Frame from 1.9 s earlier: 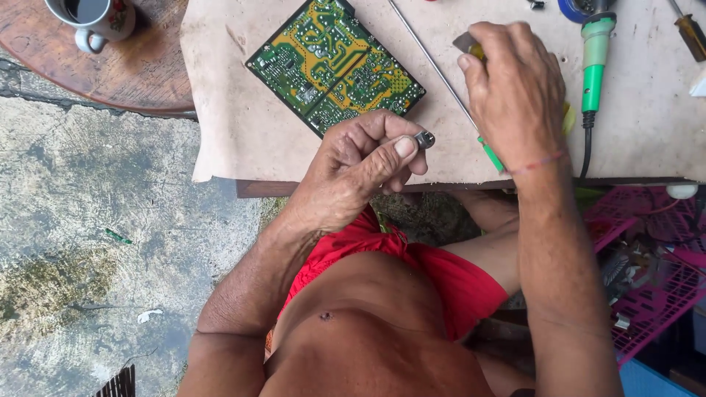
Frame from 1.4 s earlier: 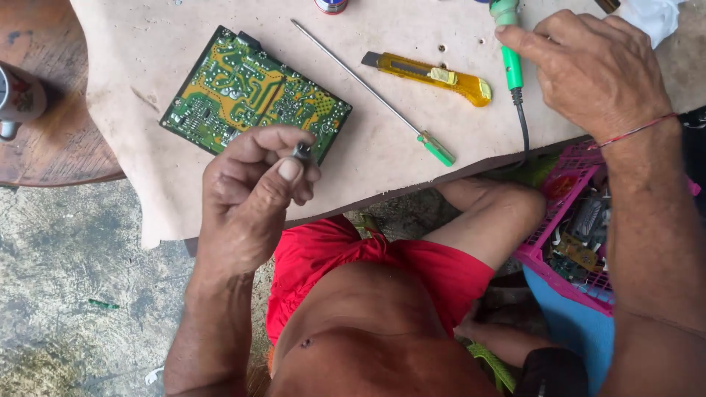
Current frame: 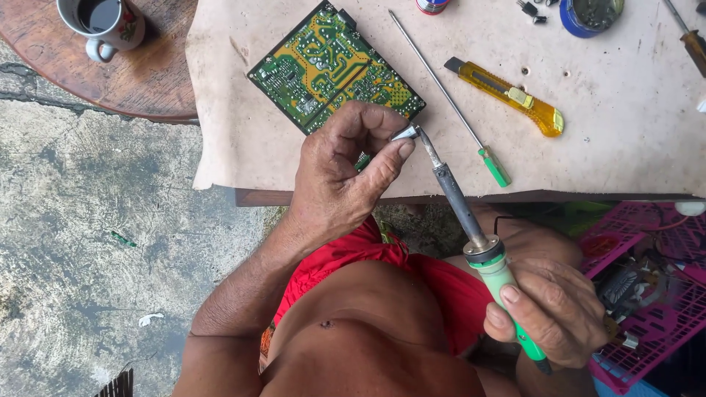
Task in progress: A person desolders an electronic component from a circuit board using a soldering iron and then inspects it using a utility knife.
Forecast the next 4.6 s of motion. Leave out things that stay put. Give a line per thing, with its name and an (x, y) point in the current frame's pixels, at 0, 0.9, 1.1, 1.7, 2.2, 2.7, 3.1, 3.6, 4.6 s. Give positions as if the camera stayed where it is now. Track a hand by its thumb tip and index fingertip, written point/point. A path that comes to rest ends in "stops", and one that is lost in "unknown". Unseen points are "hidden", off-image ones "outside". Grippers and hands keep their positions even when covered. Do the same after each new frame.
left hand: (407, 144)/(399, 131) (398, 137)/(399, 126) (396, 135)/(401, 129) (397, 134)/(401, 127) (404, 141)/(401, 132) (403, 144)/(399, 136) (402, 141)/(397, 132) (401, 142)/(396, 138) (408, 139)/(404, 132)
right hand: (499, 308)/(505, 291) (486, 301)/(490, 292) (485, 301)/(490, 291) (486, 311)/(492, 300) (482, 306)/(488, 295) (481, 300)/(484, 292) (482, 309)/(488, 298) (478, 305)/(484, 295) (482, 299)/(486, 289)

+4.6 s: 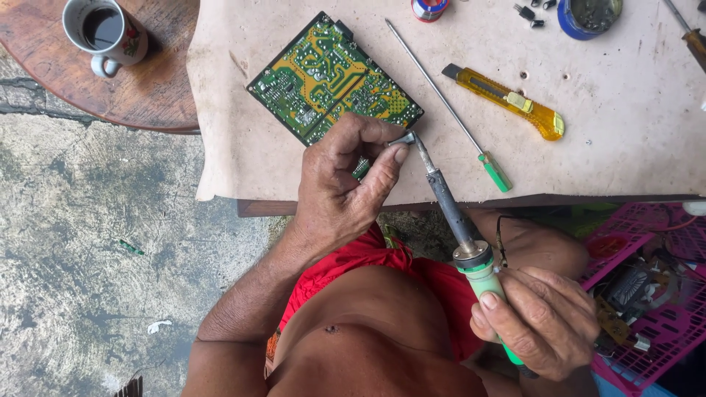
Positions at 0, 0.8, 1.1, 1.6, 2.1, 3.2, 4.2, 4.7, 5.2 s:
left hand: (403, 151)/(399, 143) (396, 145)/(390, 130) (398, 147)/(390, 131) (396, 148)/(374, 148) (390, 144)/(391, 148) (394, 146)/(394, 148) (389, 150)/(394, 146) (392, 150)/(396, 147) (399, 157)/(400, 141)

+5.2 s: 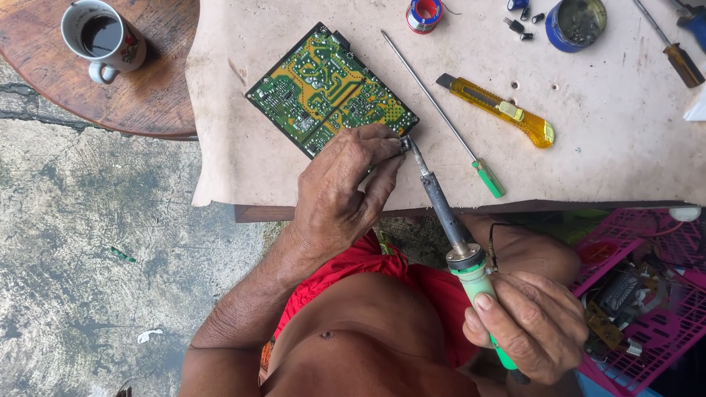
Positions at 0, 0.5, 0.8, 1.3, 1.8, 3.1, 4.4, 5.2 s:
left hand: (396, 161)/(398, 146) (398, 160)/(401, 146) (396, 158)/(399, 145) (394, 160)/(394, 142) (387, 156)/(380, 153) (394, 158)/(391, 150) (392, 148)/(395, 135) (390, 150)/(387, 137)

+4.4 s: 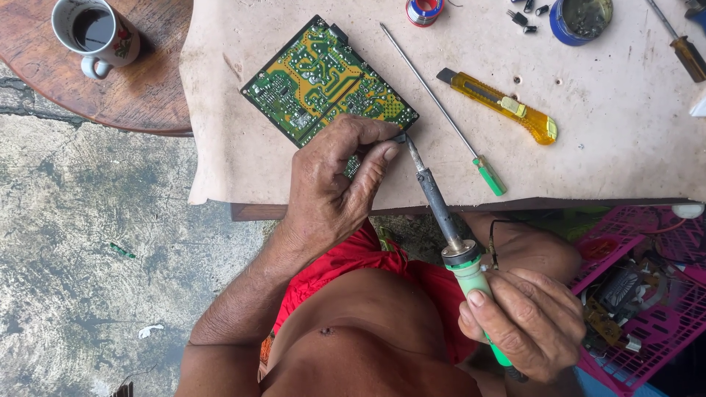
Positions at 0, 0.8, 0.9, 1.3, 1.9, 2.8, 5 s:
small black and silver capacitor: (397, 139) (393, 138) (392, 139) (397, 138) (376, 131) (448, 160) (480, 178)
green-handled soldering iron: (461, 257) (462, 258) (462, 258) (462, 259) (643, 186) (614, 85) (625, 121)
left hand: (391, 146)/(394, 133) (388, 148)/(385, 135) (387, 149)/(385, 136) (388, 148)/(389, 146) (371, 139)/(377, 109) (440, 172)/(428, 163) (474, 187)/(474, 165)
right hand: (470, 305)/(472, 295) (470, 309)/(474, 296) (470, 308)/(474, 295) (469, 309)/(475, 297) (600, 236)/(620, 229) (589, 103)/(597, 97) (459, 305)/(456, 296)

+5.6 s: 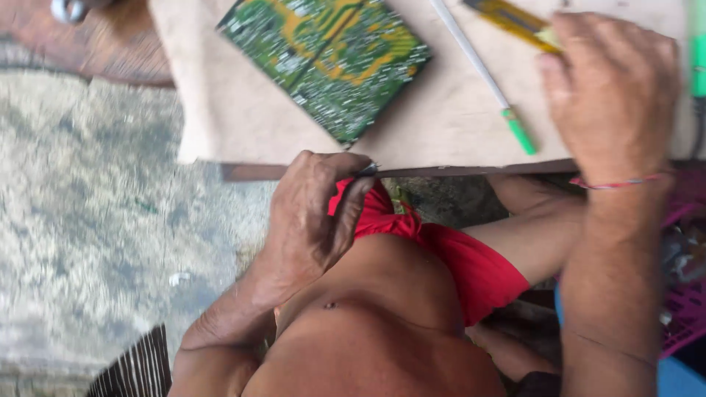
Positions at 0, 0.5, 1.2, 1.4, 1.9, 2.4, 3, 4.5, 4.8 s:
small black and silver capacitor: (367, 170) (284, 178) (288, 175) (288, 177) (260, 190) (254, 191) stops
yellow utility knife: (534, 31) (429, 219) (362, 198) (366, 200) (349, 207) (341, 208) (334, 205) (326, 198) (326, 197)
left hand: (365, 178)/(364, 162) (288, 191)/(281, 180) (293, 186)/(279, 172) (292, 188)/(280, 175) (265, 195)/(254, 189) (261, 196)/(248, 192) (263, 192)/(246, 189) (249, 194)/(245, 190) (250, 193)/(247, 189)
right hand: (545, 61)/(559, 13) (434, 227)/(441, 203) (362, 213)/(356, 183) (364, 214)/(360, 186) (347, 221)/(342, 193) (337, 224)/(332, 196) (331, 218)/(322, 192) (320, 210)/(312, 185) (321, 209)/(313, 185)

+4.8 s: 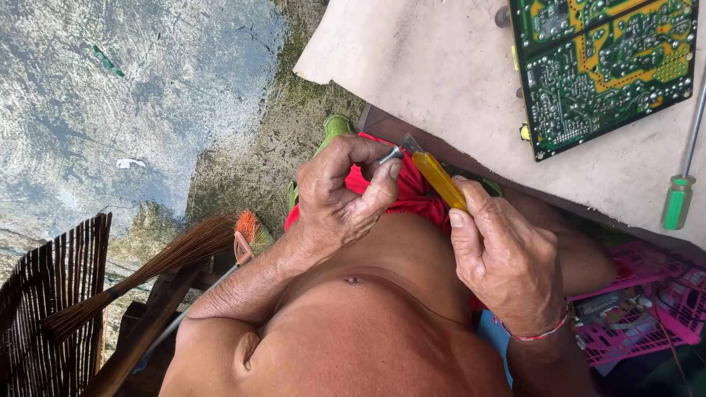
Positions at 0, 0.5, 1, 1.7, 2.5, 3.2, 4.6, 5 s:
left hand: (391, 162)/(386, 155) (394, 162)/(388, 155) (395, 161)/(385, 158) (395, 162)/(379, 166) (395, 163)/(380, 167) (397, 163)/(383, 165) (397, 163)/(386, 161) (398, 162)/(387, 160)

